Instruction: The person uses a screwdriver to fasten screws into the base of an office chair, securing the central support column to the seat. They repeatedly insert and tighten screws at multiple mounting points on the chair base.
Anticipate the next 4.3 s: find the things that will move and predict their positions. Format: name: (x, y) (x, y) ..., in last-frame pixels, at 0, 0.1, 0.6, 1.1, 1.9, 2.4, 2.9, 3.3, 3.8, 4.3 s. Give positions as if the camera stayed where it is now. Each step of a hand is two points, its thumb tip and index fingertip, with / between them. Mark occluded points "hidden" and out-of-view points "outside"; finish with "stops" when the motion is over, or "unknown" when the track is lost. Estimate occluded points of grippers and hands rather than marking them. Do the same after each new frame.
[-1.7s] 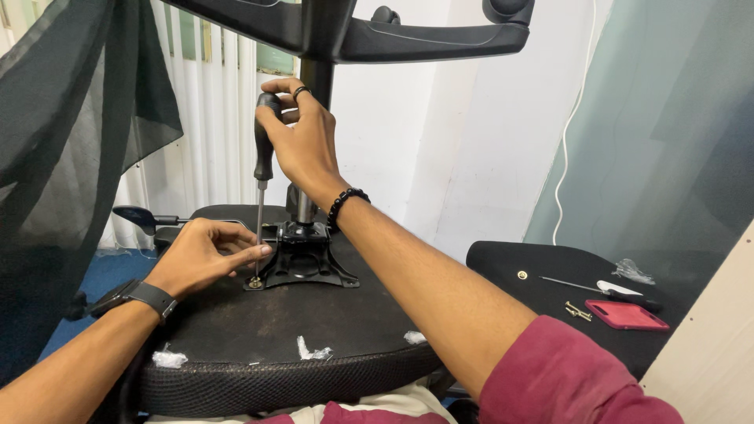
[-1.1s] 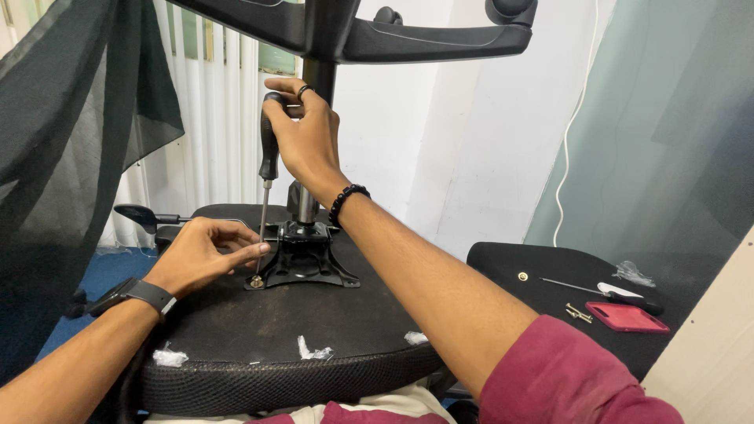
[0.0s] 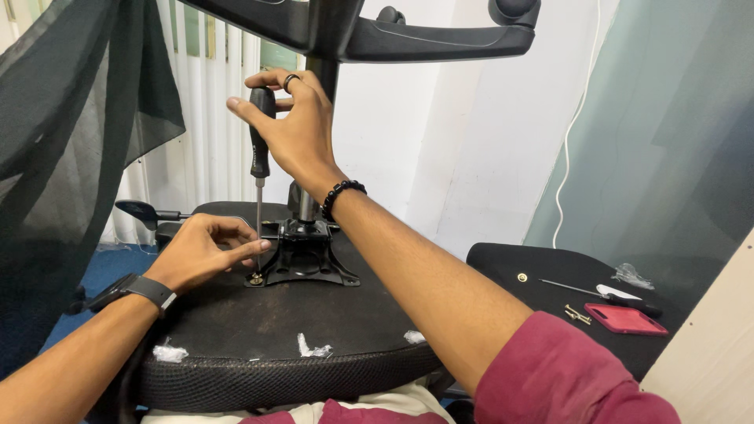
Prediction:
left hand: (265, 248)/(258, 252) (266, 249)/(257, 253) (263, 248)/(259, 250) (267, 250)/(252, 254) (265, 249)/(254, 247) (266, 250)/(256, 247) (267, 247)/(254, 249) (271, 256)/(259, 253) (252, 281)/(267, 263) (256, 280)/(265, 263)
right hand: (236, 106)/(251, 90) (241, 100)/(251, 88) (243, 100)/(259, 91) (248, 103)/(259, 90) (240, 104)/(257, 88) (236, 106)/(253, 84) (235, 102)/(252, 89) (262, 89)/(257, 77) (259, 90)/(254, 79) (255, 92)/(249, 76)

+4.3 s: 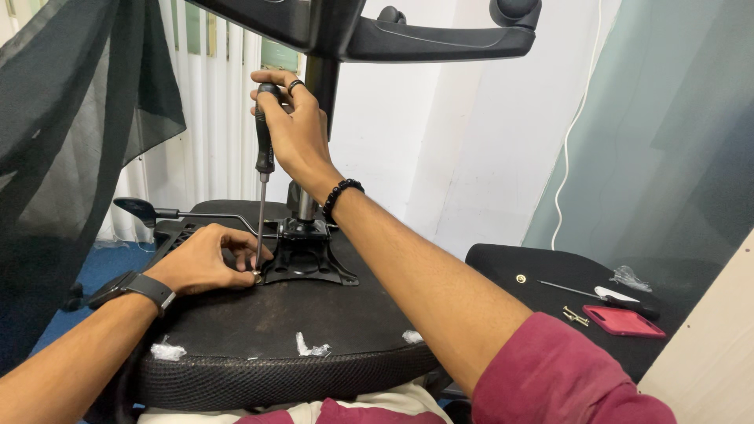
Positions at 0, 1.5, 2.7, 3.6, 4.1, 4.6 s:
black-handled screwdriver: (265, 158) (263, 158) (271, 147) (307, 277) (284, 251) (285, 248)
brass screw: (258, 278) (256, 276) (254, 265) (244, 248) (254, 260) (259, 265)
left hand: (256, 280)/(265, 263) (254, 280)/(265, 263) (252, 269)/(260, 255) (239, 251)/(242, 235) (247, 266)/(251, 243) (255, 273)/(254, 247)
right hand: (258, 92)/(252, 76) (263, 89)/(253, 78) (268, 86)/(275, 62) (247, 286)/(264, 272) (262, 276)/(277, 263) (266, 273)/(269, 259)

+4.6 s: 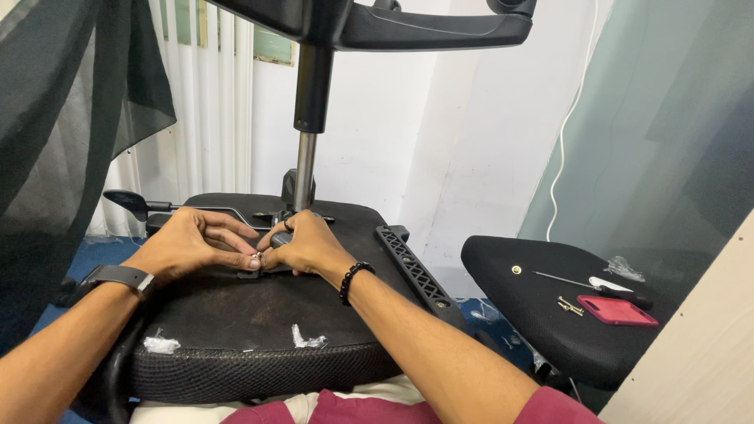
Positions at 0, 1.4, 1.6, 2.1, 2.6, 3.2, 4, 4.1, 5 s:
black-handled screwdriver: (283, 240) (395, 216) (468, 214) (539, 266) (543, 279) (539, 276) (399, 169) (371, 163) (352, 118)
brass screw: (257, 257) (346, 187) (414, 182) (522, 275) (525, 284) (524, 279) hidden hidden hidden
left hand: (253, 265)/(252, 239) (286, 265)/(284, 253) (309, 260)/(310, 251) (339, 285)/(340, 281) (341, 290)/(344, 285) (340, 292)/(343, 287) (327, 278)/(330, 272) (322, 266)/(326, 259) (239, 161)/(246, 160)
right hand: (264, 265)/(267, 251) (348, 181)/(351, 188) (419, 181)/(420, 186) (524, 274)/(533, 279) (525, 284)/(529, 284) (524, 280)/(531, 275) (364, 165)/(371, 169) (331, 159)/(343, 165) (348, 95)/(359, 76)

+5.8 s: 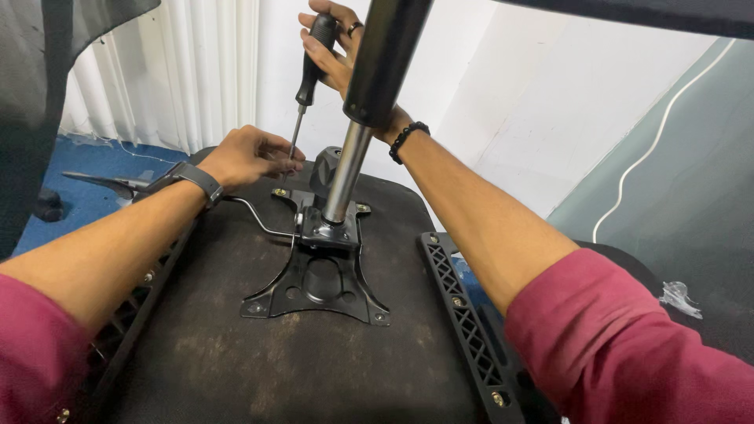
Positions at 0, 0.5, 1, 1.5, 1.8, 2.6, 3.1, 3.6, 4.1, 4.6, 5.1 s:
black-handled screwdriver: (306, 90) (299, 99) (300, 104) (301, 108) (300, 110) (298, 110) (300, 110) (300, 109) (297, 109) (303, 110) (305, 112)
brass screw: (279, 192) (279, 192) (284, 203) stops
left hand: (292, 166)/(299, 159) (294, 173)/(297, 164) (292, 177)/(294, 170) (292, 179)/(296, 171) (293, 179)/(296, 170) (294, 179)/(291, 180) (298, 180)/(290, 194) (292, 189)/(290, 194) (289, 190)/(275, 198) (287, 192)/(270, 196) (290, 193)/(283, 197)
right hand: (311, 47)/(316, 8) (305, 57)/(316, 10) (308, 64)/(316, 21) (308, 65)/(314, 24) (294, 66)/(309, 27) (294, 66)/(303, 26) (297, 62)/(306, 20) (299, 63)/(306, 24) (296, 65)/(307, 25) (298, 64)/(313, 31) (302, 71)/(311, 35)

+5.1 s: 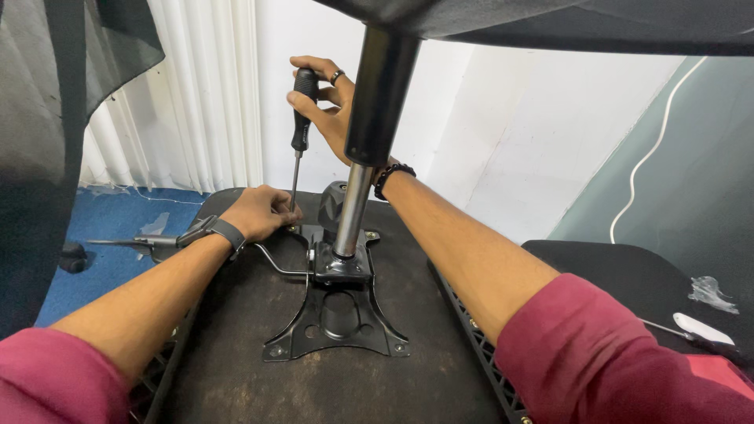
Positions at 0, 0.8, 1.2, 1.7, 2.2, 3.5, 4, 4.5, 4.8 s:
left hand: (293, 217)/(287, 221) (293, 224)/(279, 224) (274, 229)/(292, 220) (275, 231)/(285, 224) (277, 232)/(285, 223) (274, 230)/(286, 225) stops
right hand: (294, 103)/(299, 66) (292, 97)/(296, 62) (291, 97)/(300, 69) (292, 98)/(302, 67) (299, 97)/(304, 64) (297, 96)/(310, 70) (303, 96)/(306, 68) (306, 93)/(310, 55) (296, 99)/(306, 69)

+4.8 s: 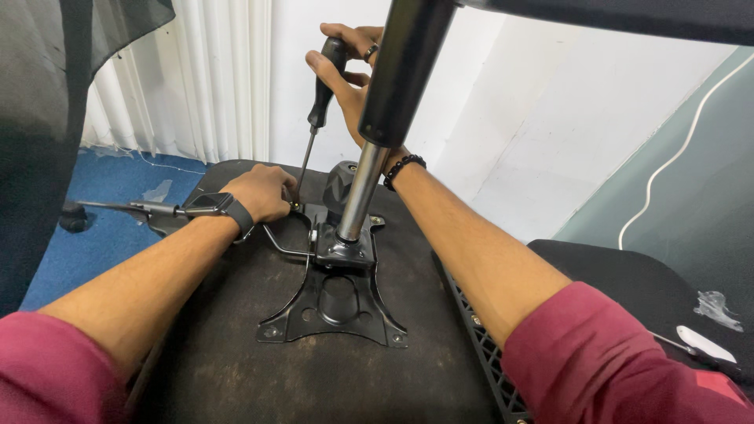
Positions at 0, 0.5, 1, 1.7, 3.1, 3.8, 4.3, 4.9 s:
left hand: (276, 204)/(292, 186) (277, 205)/(292, 197) (278, 205)/(291, 190) (278, 206)/(291, 200) (277, 207)/(290, 200) (278, 206)/(288, 201) (276, 207)/(288, 190) (308, 170)/(310, 165)
right hand: (312, 68)/(326, 34) (316, 64)/(327, 30) (318, 65)/(328, 30) (328, 59)/(330, 29) (310, 68)/(326, 32) (304, 60)/(313, 24) (318, 61)/(318, 26) (300, 65)/(316, 15)

